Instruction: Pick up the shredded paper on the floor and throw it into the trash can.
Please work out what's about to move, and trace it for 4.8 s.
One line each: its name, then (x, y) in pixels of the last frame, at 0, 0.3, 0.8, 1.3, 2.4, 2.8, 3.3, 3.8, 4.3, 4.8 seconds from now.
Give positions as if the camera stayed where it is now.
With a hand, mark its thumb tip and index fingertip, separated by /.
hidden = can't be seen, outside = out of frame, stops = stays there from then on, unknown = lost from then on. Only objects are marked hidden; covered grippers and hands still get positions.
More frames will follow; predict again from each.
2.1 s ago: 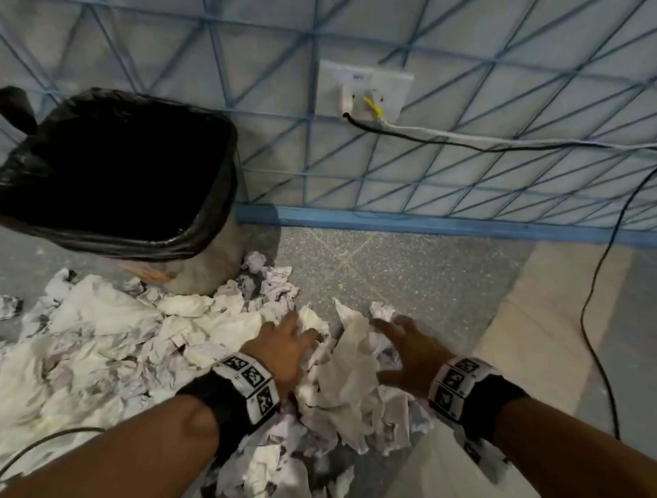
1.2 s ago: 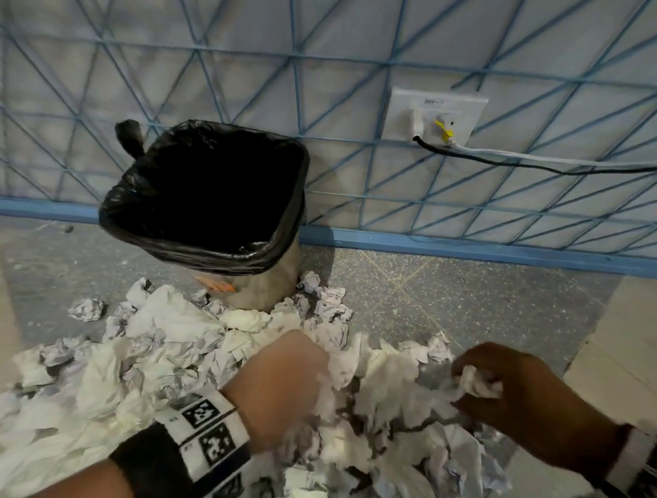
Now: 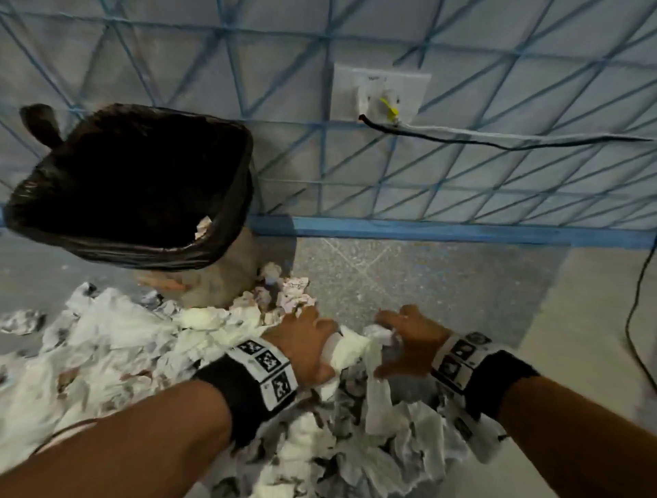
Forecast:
bunch of shredded white paper: (344, 354) (335, 382) (191, 201) (175, 230) (175, 230) hidden hidden hidden hidden hidden
bunch of shredded white paper: (380, 339) (359, 388) (322, 227) (160, 230) hidden hidden hidden hidden hidden hidden
bunch of shredded white paper: hidden (291, 298) (291, 298) (291, 298) (299, 318) (220, 209) (191, 231) (191, 231) (191, 231) hidden
bunch of shredded white paper: hidden hidden hidden hidden (326, 377) (324, 204) hidden hidden hidden hidden
bunch of shredded white paper: hidden hidden hidden hidden hidden hidden hidden (259, 337) (216, 339) (133, 159)
bunch of shredded white paper: hidden hidden hidden hidden hidden hidden hidden (270, 311) (310, 331) (163, 215)
left hand: (332, 371)/(333, 325) (329, 392)/(332, 372) (139, 207)/(146, 183) outside (287, 307)/(293, 297) (175, 226)/(189, 190) (39, 89)/(15, 48) (271, 374)/(273, 345) (213, 391)/(219, 368) (26, 127)/outside
right hand: (372, 379)/(371, 325) (357, 400)/(353, 367) (304, 265)/(288, 221) (155, 121)/(174, 56) (332, 378)/(315, 360) (314, 248)/(302, 201) (233, 186)/(236, 133) (285, 340)/(259, 296) (297, 351)/(279, 324) (164, 158)/(183, 82)

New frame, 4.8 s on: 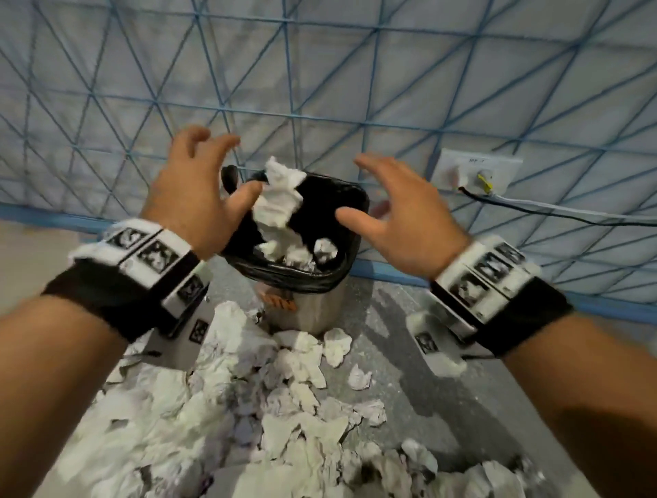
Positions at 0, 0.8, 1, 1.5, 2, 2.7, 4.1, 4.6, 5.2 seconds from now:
bunch of shredded white paper: (277, 205) (294, 258) (294, 258) hidden hidden hidden hidden hidden hidden
bunch of shredded white paper: hidden hidden hidden (311, 189) (290, 258) hidden hidden hidden hidden
bunch of shredded white paper: hidden (355, 410) (361, 421) (390, 237) hidden hidden hidden hidden hidden
bunch of shredded white paper: hidden hidden hidden hidden hidden (381, 480) (309, 257) hidden hidden
left hand: (257, 185)/(236, 144) (343, 375)/(344, 352) (338, 377)/(338, 369) (334, 208)/(343, 196) (265, 196)/(263, 184) (346, 453)/(354, 420) (314, 197)/(308, 181) (465, 438)/(454, 419) outside/(411, 481)
right hand: (339, 211)/(355, 163) (366, 429)/(350, 395) (364, 438)/(358, 405) (379, 268)/(378, 230) (327, 222)/(332, 189) outside/(400, 447) (386, 230)/(374, 211) outside/(515, 448) (509, 493)/(494, 459)

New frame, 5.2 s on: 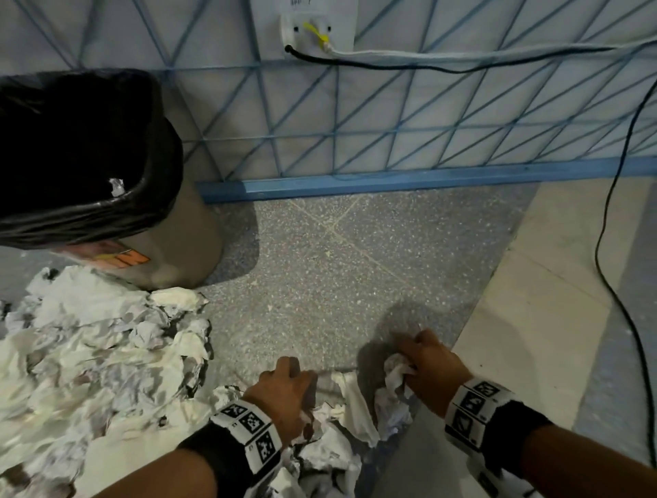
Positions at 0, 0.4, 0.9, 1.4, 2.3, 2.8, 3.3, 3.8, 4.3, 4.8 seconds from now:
bunch of shredded white paper: (316, 419) (255, 392) outside hidden hidden hidden hidden hidden hidden hidden
bunch of shredded white paper: (396, 372) (316, 296) outside hidden hidden hidden hidden hidden hidden hidden
bunch of shredded white paper: hidden hidden hidden hidden (293, 404) outside outside hidden hidden hidden
bunch of shredded white paper: hidden hidden hidden hidden (329, 401) (109, 63) (41, 181) hidden hidden hidden
bunch of shredded white paper: hidden hidden hidden hidden hidden hidden hidden hidden (262, 441) (278, 453)
bunch of shredded white paper: hidden hidden hidden hidden hidden hidden hidden hidden (317, 470) (330, 423)
left hand: (309, 420)/(311, 387) (262, 376)/(279, 362) outside (22, 162)/(49, 140) (278, 419)/(295, 381) outside outside (147, 399)/(166, 363) outside/(275, 407) (261, 459)/(290, 418)
right hand: (400, 368)/(390, 343) (320, 308)/(311, 293) outside (155, 198)/(160, 172) (338, 404)/(320, 382) (108, 101)/(111, 94) (26, 91)/(56, 70) outside/(308, 432) outside/(348, 409) (317, 450)/(321, 375)

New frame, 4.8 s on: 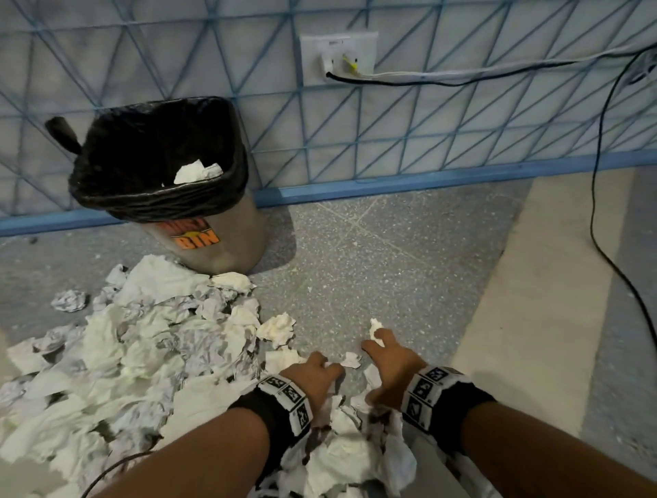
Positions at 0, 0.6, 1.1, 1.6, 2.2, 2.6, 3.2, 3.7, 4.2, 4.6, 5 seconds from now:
bunch of shredded white paper: (331, 402) (240, 314) (113, 131) hidden hidden hidden hidden hidden hidden hidden hidden
bunch of shredded white paper: (374, 376) (347, 342) (182, 144) hidden hidden hidden hidden hidden hidden hidden hidden
bunch of shredded white paper: hidden hidden hidden hidden (298, 357) (265, 332) (127, 156) (151, 225) (160, 180) (156, 173) (156, 173)
bunch of shredded white paper: hidden hidden hidden hidden (307, 398) (305, 365) (150, 138) hidden hidden hidden hidden
left hand: (317, 407)/(338, 375) (238, 324)/(265, 292) (126, 133)/(114, 91) (252, 269)/(258, 252) (287, 369)/(296, 344) (251, 336)/(265, 322) (91, 80)/(94, 72) (148, 173)/(162, 137) (116, 141)/(121, 143) (226, 220)/(236, 210) (289, 429)/(297, 378)
right hand: (365, 399)/(361, 339) (344, 349)/(342, 328) (162, 160)/(184, 115) (325, 309)/(330, 291) (321, 399)/(311, 392) (304, 365)/(296, 358) (158, 143)/(150, 125) (210, 230)/(208, 211) (299, 333)/(305, 317) (327, 395)/(326, 374) (321, 486)/(323, 398)

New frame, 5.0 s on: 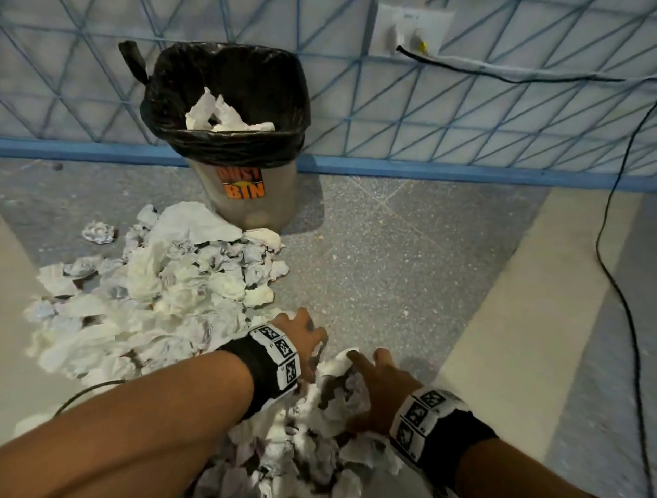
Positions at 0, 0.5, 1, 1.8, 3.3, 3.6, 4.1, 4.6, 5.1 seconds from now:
bunch of shredded white paper: (311, 375) (305, 333) (213, 2) (219, 116) (219, 116) (219, 116) hidden hidden hidden
bunch of shredded white paper: (344, 380) (335, 375) (310, 87) (274, 116) (274, 116) (274, 116) hidden hidden hidden
bunch of shredded white paper: hidden hidden hidden hidden (328, 383) (310, 307) outside hidden hidden
bunch of shredded white paper: hidden hidden hidden hidden (396, 406) (353, 338) outside hidden hidden
left hand: (313, 377)/(321, 334) (304, 324)/(312, 321) outside (300, 193)/(297, 185) (320, 397)/(336, 366) (315, 326)/(325, 295) outside (238, 105)/(235, 83) (240, 432)/(272, 377)
right hand: (342, 426)/(346, 354) (349, 374)/(341, 369) (290, 63)/(301, 53) (343, 238)/(341, 218) (394, 411)/(397, 397) (344, 346)/(350, 337) outside (296, 129)/(299, 111) outside/(305, 424)

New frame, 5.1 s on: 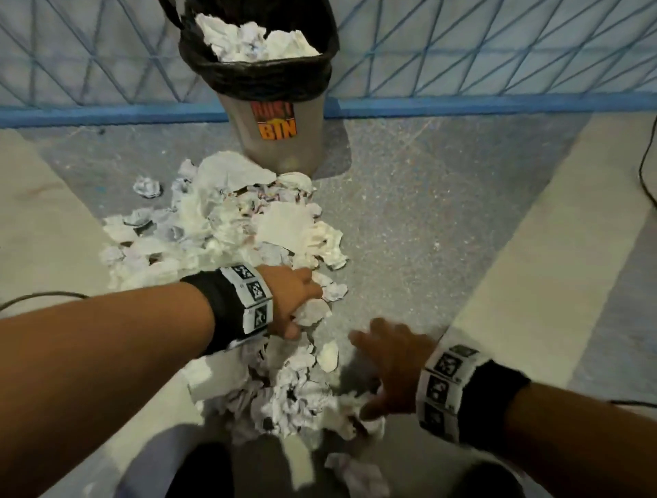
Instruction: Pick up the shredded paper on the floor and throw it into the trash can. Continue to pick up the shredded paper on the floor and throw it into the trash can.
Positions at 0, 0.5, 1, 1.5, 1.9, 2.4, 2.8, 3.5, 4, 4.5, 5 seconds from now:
bunch of shredded white paper: (296, 390) (323, 400) (320, 364) (266, 52) outside (231, 23) hidden hidden hidden hidden hidden
bunch of shredded white paper: (351, 413) (340, 417) (355, 361) (358, 69) outside (278, 38) hidden hidden hidden hidden hidden
bunch of shredded white paper: hidden hidden hidden hidden hidden hidden (292, 412) (278, 383) (268, 250) outside (229, 5)
bunch of shredded white paper: hidden hidden hidden hidden hidden hidden hidden (310, 365) (321, 274) outside outside
left hand: (296, 336)/(318, 296) (309, 411)/(330, 367) (304, 369)/(308, 357) (252, 82)/(238, 77) outside (284, 184)/(281, 175) (291, 404)/(307, 366) (258, 407)/(290, 387) (267, 257)/(291, 234) outside (238, 128)/(233, 132)
right hand: (360, 416)/(351, 333) (337, 413)/(342, 390) (363, 355)/(364, 358) (351, 65)/(369, 75) outside (323, 235)/(321, 230) (350, 454)/(330, 396) (328, 392)/(320, 382) (320, 286)/(303, 264) outside (284, 156)/(287, 156)

